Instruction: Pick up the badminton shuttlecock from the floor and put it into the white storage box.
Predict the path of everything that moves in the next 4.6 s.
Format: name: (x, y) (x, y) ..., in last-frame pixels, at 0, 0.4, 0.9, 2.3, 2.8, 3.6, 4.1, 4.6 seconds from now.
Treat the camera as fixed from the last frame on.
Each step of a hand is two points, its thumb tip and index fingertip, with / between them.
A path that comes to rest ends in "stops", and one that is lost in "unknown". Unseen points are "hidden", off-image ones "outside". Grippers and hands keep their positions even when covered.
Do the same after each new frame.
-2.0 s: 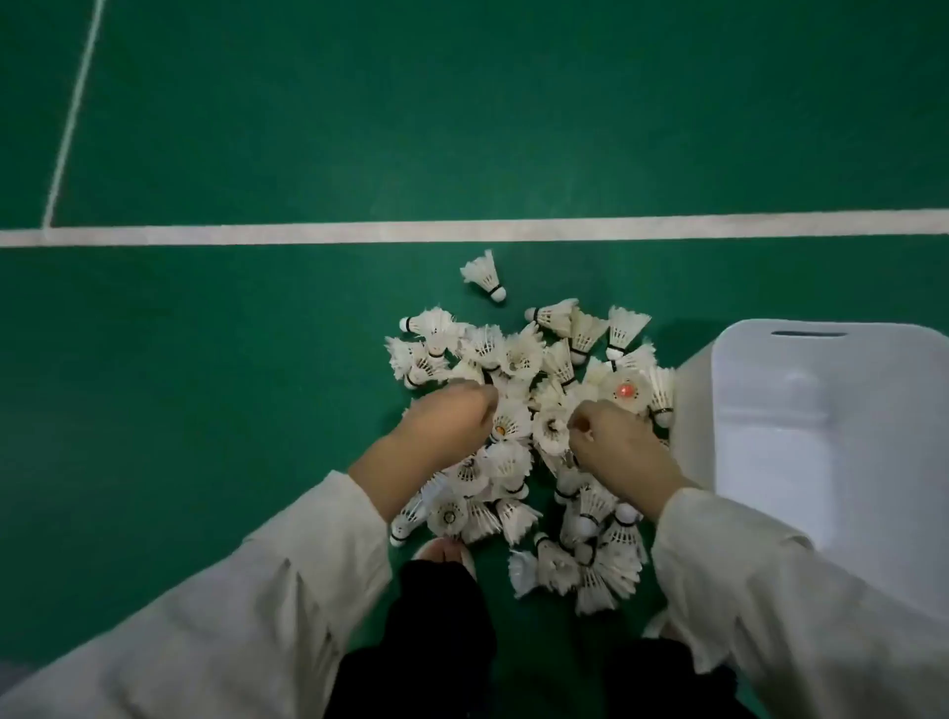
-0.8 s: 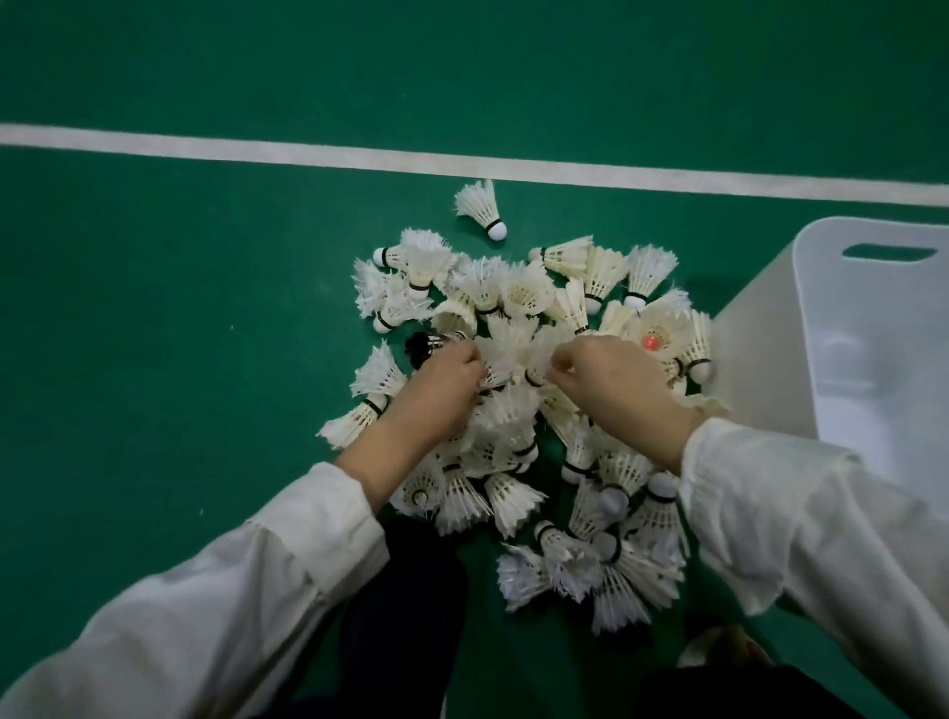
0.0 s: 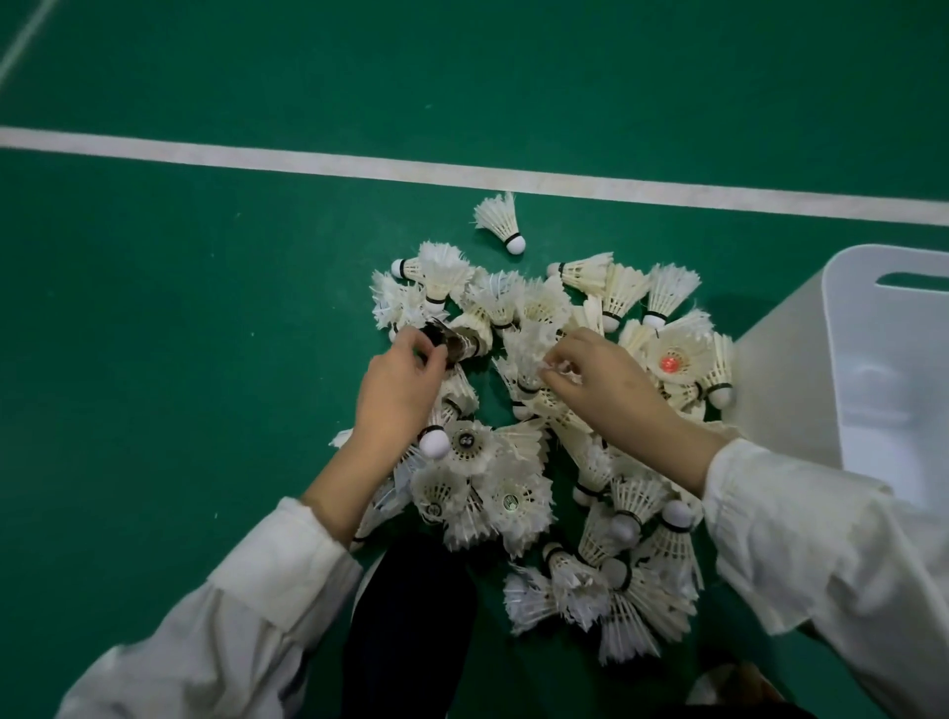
black-feathered shuttlecock: (452, 342) (456, 343) (455, 336) (887, 382) outside (818, 390) (829, 392) (829, 392)
white shuttlecock: (529, 356) (526, 344) (605, 352) hidden (871, 393) stops
white shuttlecock: (436, 427) (430, 434) (462, 428) (812, 510) (860, 511) (878, 364) outside (884, 391)
left hand: (443, 344)/(436, 359) (447, 351)/(440, 358) (465, 350)/(468, 365) (883, 383)/(873, 384) outside/(938, 353) (832, 348)/(836, 347) outside (698, 512)/(683, 483)
right hand: (538, 361)/(541, 362) (533, 345)/(530, 344) (613, 357)/(606, 353) (836, 375)/(827, 326) outside (837, 387)/(847, 360) outside (897, 387)/(888, 385)

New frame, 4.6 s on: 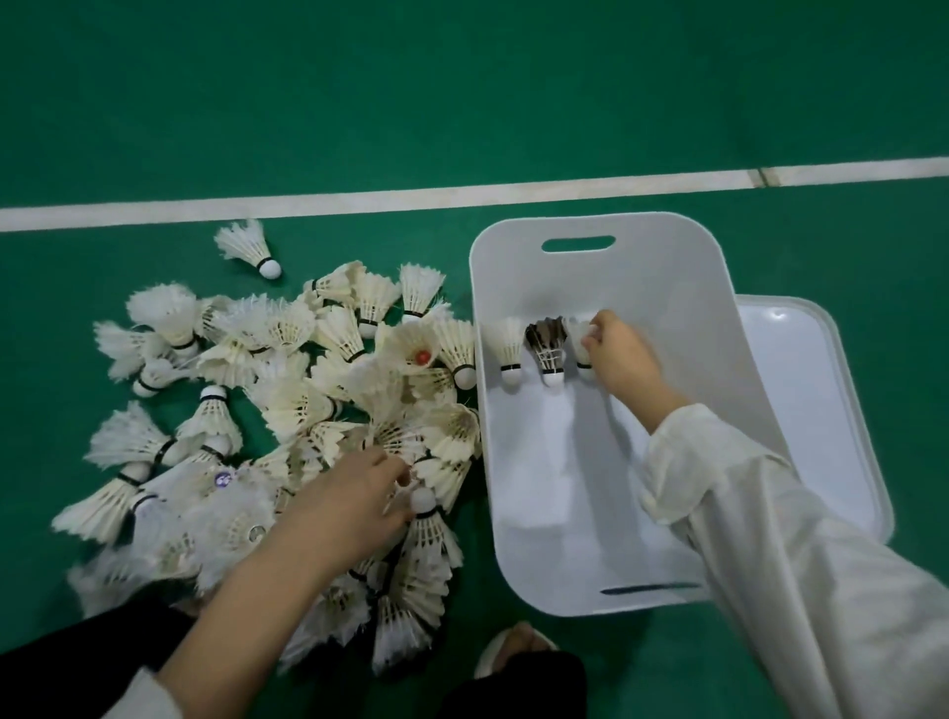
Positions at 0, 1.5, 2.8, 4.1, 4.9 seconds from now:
white shuttlecock: (403, 482) (347, 482) (344, 484) (600, 353) hidden
white shuttlecock: hidden hidden (204, 475) (566, 373) (555, 387)
white shuttlecock: hidden (248, 495) (240, 558) (492, 482) (493, 480)
left hand: (417, 492)/(413, 468) (287, 538)/(274, 513) (222, 493)/(222, 478) (555, 372)/(554, 376) (560, 370)/(569, 381)
right hand: (595, 336)/(594, 335) (363, 482)/(358, 471) (356, 486)/(352, 476) (620, 359)/(611, 357) (579, 385)/(553, 349)

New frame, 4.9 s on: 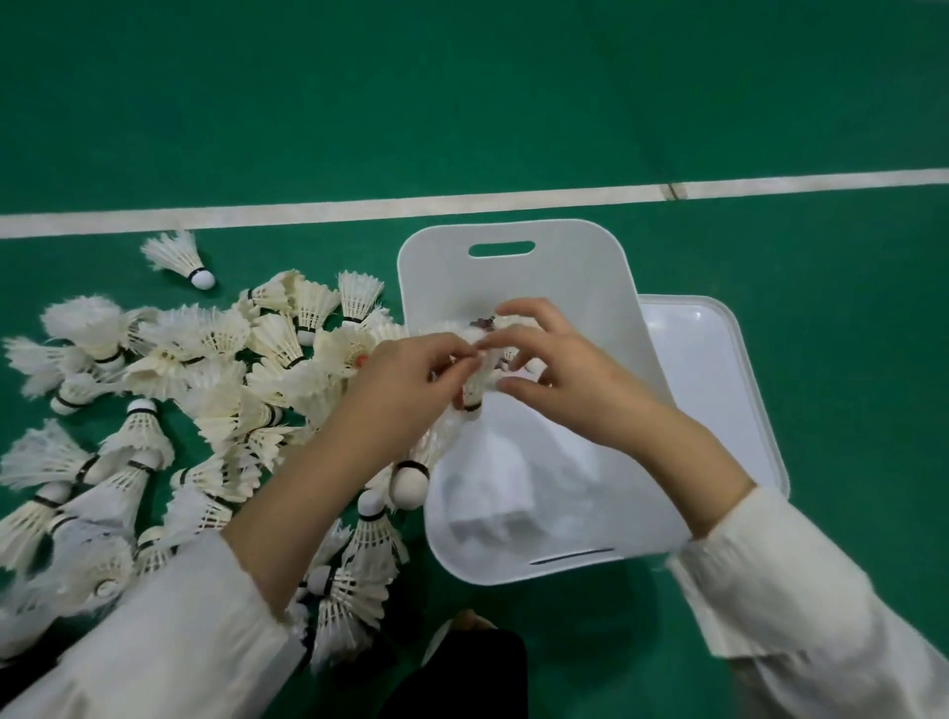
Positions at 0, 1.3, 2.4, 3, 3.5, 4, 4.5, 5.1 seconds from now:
white shuttlecock: (476, 375) (435, 384) stops
white shuttlecock: (420, 464) (406, 330) (482, 362) stops
white shuttlecock: hidden hidden (377, 488) (230, 499) (269, 462) (274, 449) (282, 444) (276, 438)
cream shuttlecock: hidden hidden hidden (188, 420) (188, 420) (188, 420) (207, 407) (170, 432)
cream shuttlecock: hidden hidden hidden (153, 505) (154, 500) (156, 495) (214, 529) (169, 550)
left hand: (477, 358)/(486, 368) (412, 339)/(400, 329) (384, 499)/(363, 485) (222, 511)/(246, 515) (210, 498)/(221, 445) (187, 488)/(177, 498) (227, 452)/(219, 422) (161, 446)/(173, 449)
right hand: (496, 371)/(471, 339) (457, 334)/(451, 261) (478, 382)/(490, 339) (214, 491)/(249, 457) (282, 454)/(297, 450) (290, 437)/(301, 435) (299, 434)/(308, 431) (291, 429)/(302, 424)

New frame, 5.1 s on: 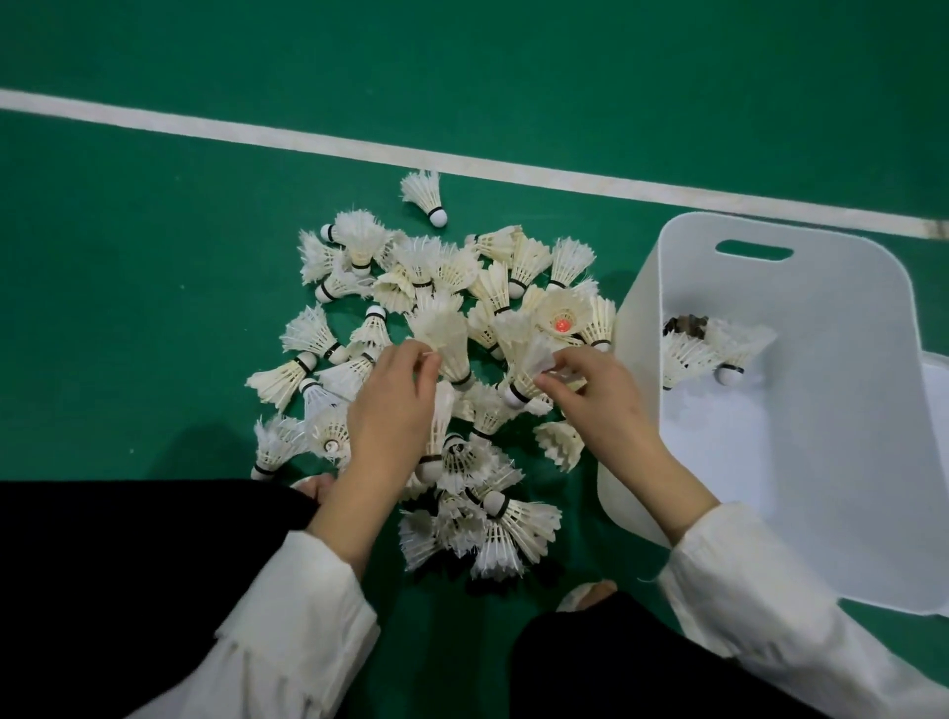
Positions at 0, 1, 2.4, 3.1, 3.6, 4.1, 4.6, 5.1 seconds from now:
white shuttlecock: (529, 372) (736, 385) (747, 413) stops
cream shuttlecock: (443, 341) (737, 382) (802, 344) (778, 352) stops
cream shuttlecock: (436, 434) (667, 463) (784, 375) (755, 405) (750, 373) (735, 375) (723, 375) (723, 375)
white shuttlecock: hidden hidden hidden hidden (550, 390) (535, 388) (502, 390) (512, 362)
left hand: (437, 350)/(433, 356) (734, 380)/(711, 382) (781, 399)/(766, 403) (754, 401)/(740, 394) (539, 371)/(535, 356) (516, 396)/(512, 392) (493, 395)/(489, 399) (433, 320)/(422, 291)
right hand: (536, 368)/(539, 367) (757, 395)/(737, 389) (811, 364)/(806, 375) (769, 408)/(759, 358) (756, 386)/(761, 407) (742, 397)/(753, 363) (507, 410)/(504, 382) (521, 380)/(524, 384)

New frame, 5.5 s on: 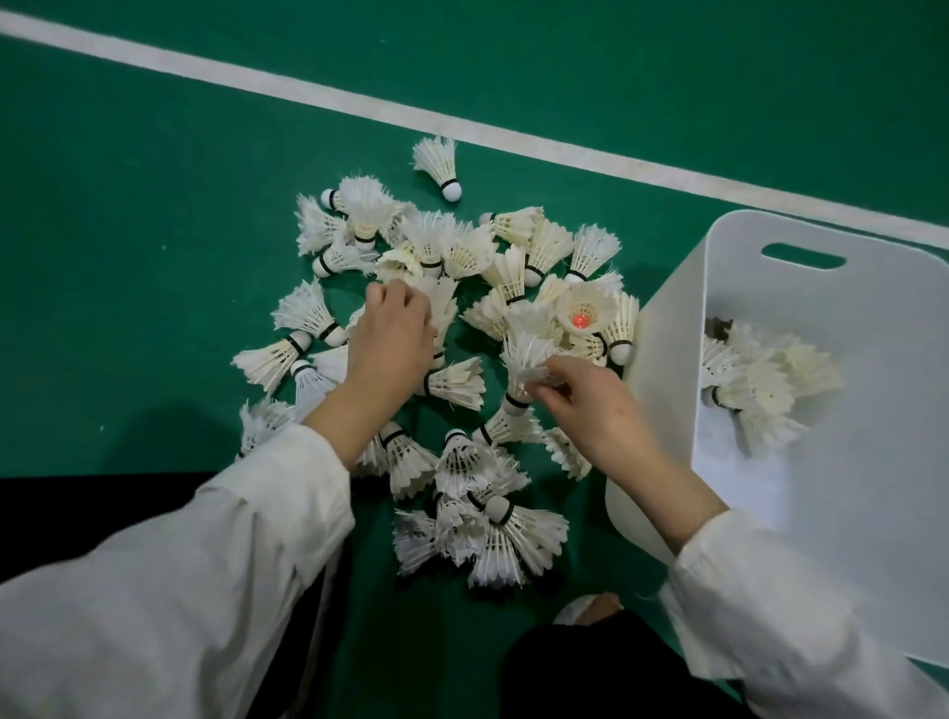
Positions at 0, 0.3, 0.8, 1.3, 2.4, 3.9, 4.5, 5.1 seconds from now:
white shuttlecock: (525, 366) (529, 366) (535, 361) (536, 359) (808, 409) (686, 422) (696, 419) (707, 415)
white shuttlecock: (436, 308) (462, 334) (426, 407) hidden (662, 469) hidden (824, 405) (735, 440)
cream shuttlecock: (454, 383) (454, 383) (454, 383) (467, 355) (770, 362) (691, 370) (704, 390) (714, 406)
left hand: (432, 319)/(419, 313) (447, 329)/(437, 339) (429, 343)/(426, 330) (447, 362)/(471, 347) (800, 378)/(782, 373) (736, 379)/(729, 374) (833, 431)/(832, 421) (626, 396)/(613, 401)
right hand: (532, 381)/(531, 386) (534, 382)/(530, 386) (542, 381)/(537, 380) (544, 380)/(542, 382) (798, 436)/(804, 443) (689, 411)/(679, 420) (877, 463)/(886, 392) (778, 474)/(755, 462)

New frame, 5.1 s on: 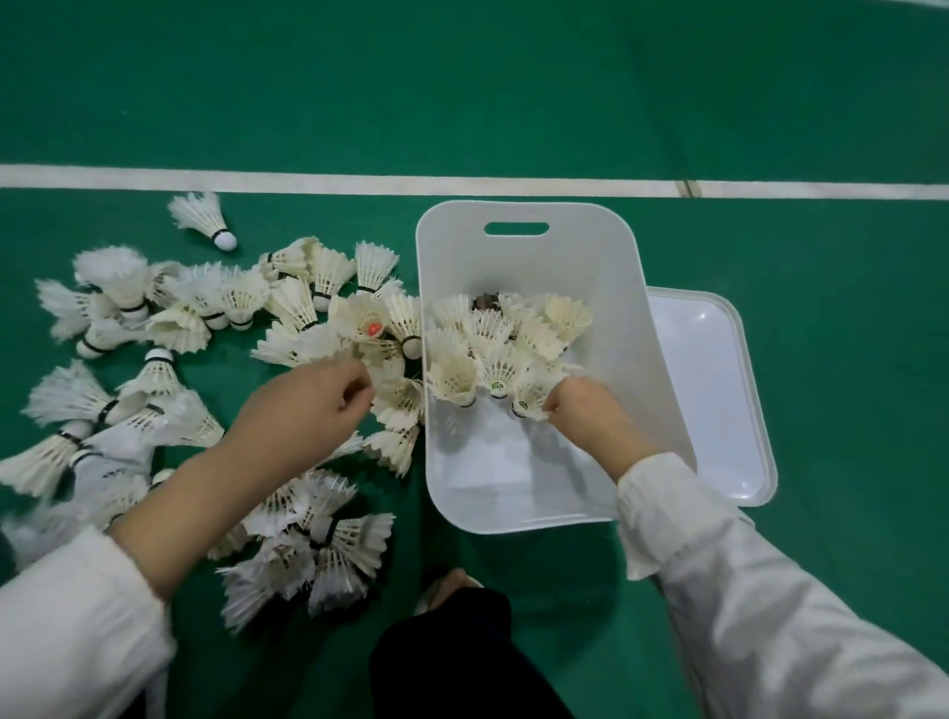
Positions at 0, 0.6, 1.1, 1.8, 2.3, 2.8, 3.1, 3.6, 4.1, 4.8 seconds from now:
white shuttlecock: (191, 422) (191, 422) (167, 422) (238, 426) (237, 420) (235, 419) (195, 311) (560, 282) (591, 377) hidden
white shuttlecock: (71, 396) (71, 396) (71, 396) (71, 396) (84, 385) (62, 380) (39, 297) (405, 173) (550, 298) (550, 338)
white shuttlecock: (107, 505) (107, 505) (92, 486) (72, 459) (43, 466) (2, 481) outside (188, 287) (452, 405) (439, 434)
left hand: (374, 383)/(369, 391) (194, 362)/(192, 368) (93, 422)/(95, 430) (98, 465)/(93, 474) (71, 381)/(54, 359) (40, 383)/(43, 392) (12, 312)/(13, 324) (372, 169)/(362, 185) (541, 309)/(529, 319) (545, 347)/(527, 345)
right hand: (560, 410)/(546, 407) (350, 335)/(360, 329) (162, 419)/(138, 394) (203, 441)/(216, 444) (202, 429)/(215, 438) (204, 429)/(212, 446) (151, 316)/(179, 338) (550, 288)/(563, 298) (608, 389)/(600, 396) (546, 355)/(551, 352)

